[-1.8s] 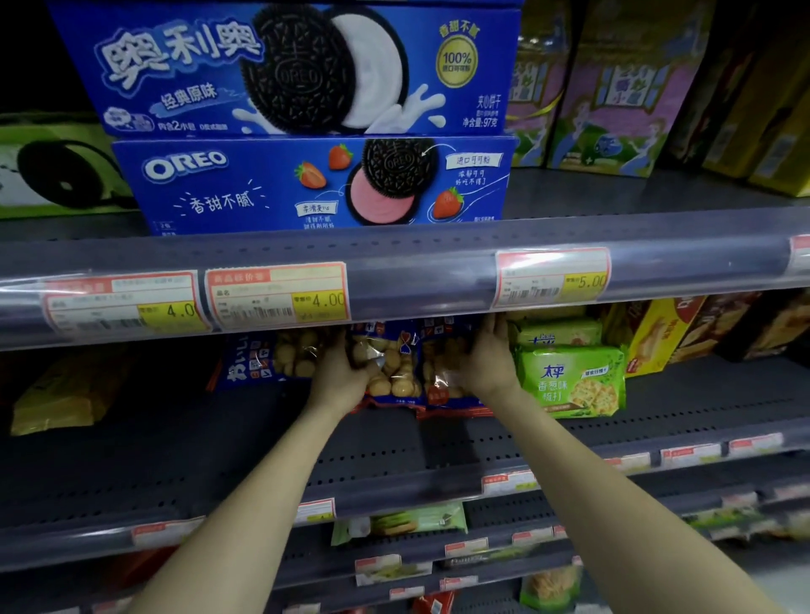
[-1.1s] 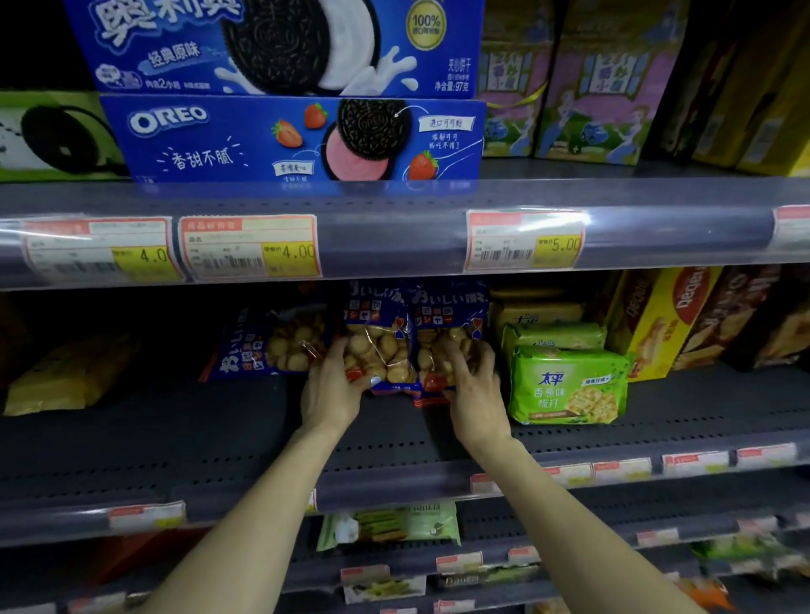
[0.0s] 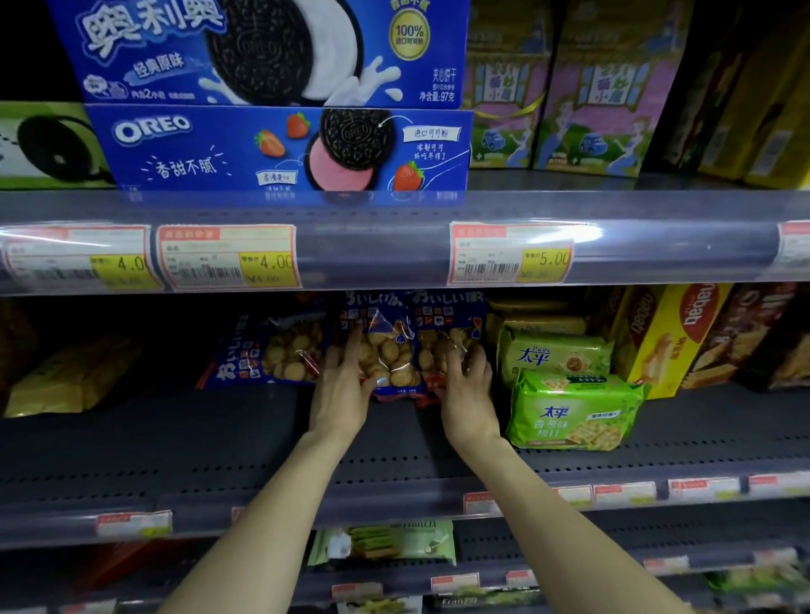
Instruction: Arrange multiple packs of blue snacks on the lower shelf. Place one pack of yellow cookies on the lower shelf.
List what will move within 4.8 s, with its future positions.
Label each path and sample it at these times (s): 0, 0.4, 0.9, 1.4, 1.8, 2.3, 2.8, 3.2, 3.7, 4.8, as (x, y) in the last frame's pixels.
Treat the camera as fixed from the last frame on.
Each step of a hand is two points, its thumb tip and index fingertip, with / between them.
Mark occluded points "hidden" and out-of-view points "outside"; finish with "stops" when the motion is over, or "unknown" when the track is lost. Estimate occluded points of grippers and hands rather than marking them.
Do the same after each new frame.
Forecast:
blue bag of round biscuits: (268, 349) (268, 349) (268, 349) (268, 349) (268, 349) (268, 349) (268, 349) (263, 349) (270, 349) (327, 387)
bright green cracker pack: (573, 411) (573, 411) (573, 411) (562, 406) (558, 386) (568, 386) stops
yellow cracker pack: (71, 377) (71, 377) (71, 377) (71, 377) (71, 377) (71, 377) (71, 377) (95, 369) (109, 368) (207, 396)
left hand: (375, 375)/(355, 320) (391, 389)/(371, 339) (465, 404)/(463, 379) (550, 428)/(519, 382) (535, 394)/(512, 347) (489, 407)/(478, 378) (176, 417)/(175, 401) (55, 373)/(5, 383) (87, 374)/(24, 377) (168, 425)/(173, 407)
right hand: (459, 394)/(454, 341) (455, 401)/(462, 373) (484, 467)/(483, 458) (573, 420)/(621, 396) (574, 398)/(617, 392) (564, 417)/(604, 422) (307, 420)/(321, 421) (251, 364)/(311, 353) (255, 353)/(332, 333) (360, 353)/(361, 346)

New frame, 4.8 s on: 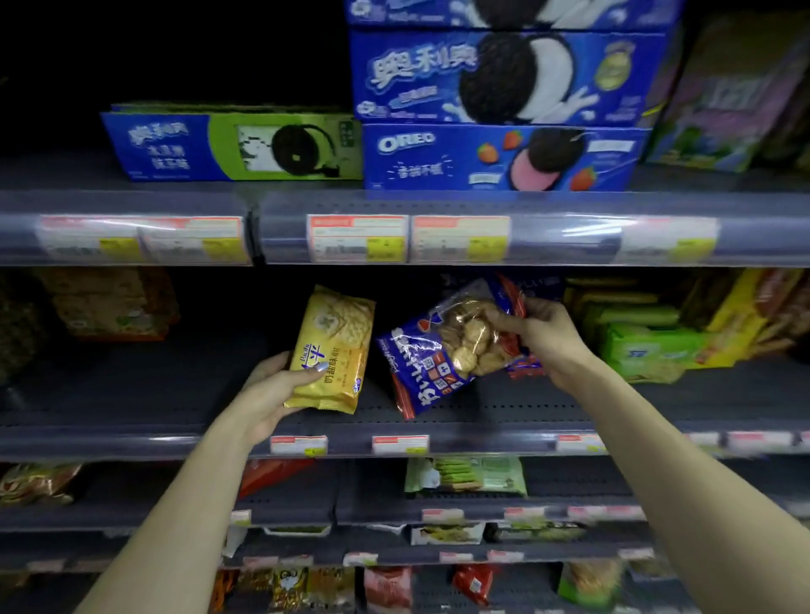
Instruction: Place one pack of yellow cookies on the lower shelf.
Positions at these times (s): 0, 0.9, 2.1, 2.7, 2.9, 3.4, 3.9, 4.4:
blue bag of round biscuits: (452, 344) (558, 329) (517, 364) (530, 340) (533, 338) (534, 333) (550, 328) (532, 332)
yellow cracker pack: (332, 351) (429, 348) (405, 349) (397, 347) (399, 348) (411, 351) stops
left hand: (328, 370)/(321, 357) (447, 365)/(436, 350) (419, 366)/(404, 348) (413, 363)/(397, 345) (415, 366)/(401, 346) (426, 368)/(414, 352) stops
right hand: (486, 317)/(486, 312) (592, 280)/(590, 278) (496, 343)/(507, 333) (557, 309)/(553, 309) (559, 308)/(559, 308) (511, 347)/(540, 326) (524, 331)/(555, 302) (512, 367)/(548, 320)

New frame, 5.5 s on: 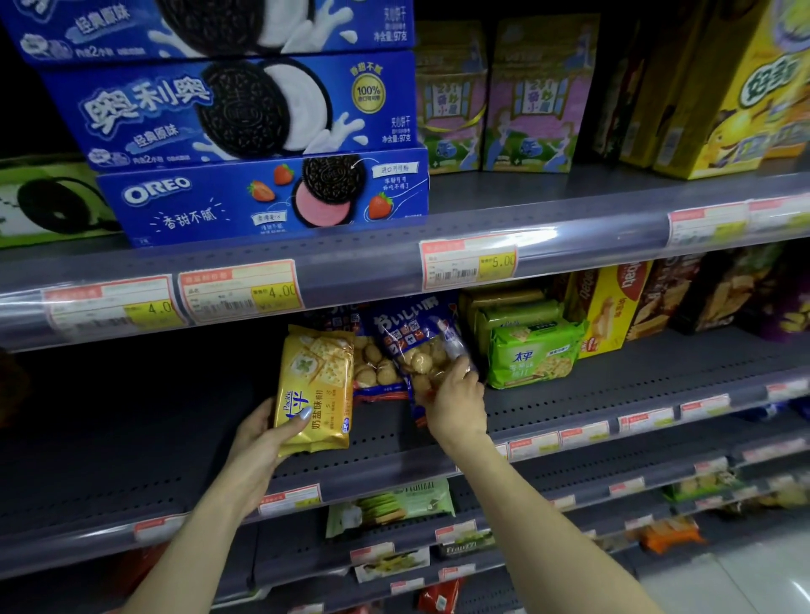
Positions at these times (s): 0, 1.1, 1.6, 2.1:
blue bag of round biscuits: (421, 348) (440, 346) (457, 337) (457, 337)
yellow cracker pack: (315, 390) (380, 383) (487, 387) (551, 381)
left hand: (314, 416)/(306, 394) (377, 408)/(371, 387) (476, 405)/(456, 370) (532, 381)/(533, 344)
right hand: (421, 386)/(464, 355) (454, 393)/(462, 377) (534, 405)/(535, 395) (575, 395)/(576, 372)

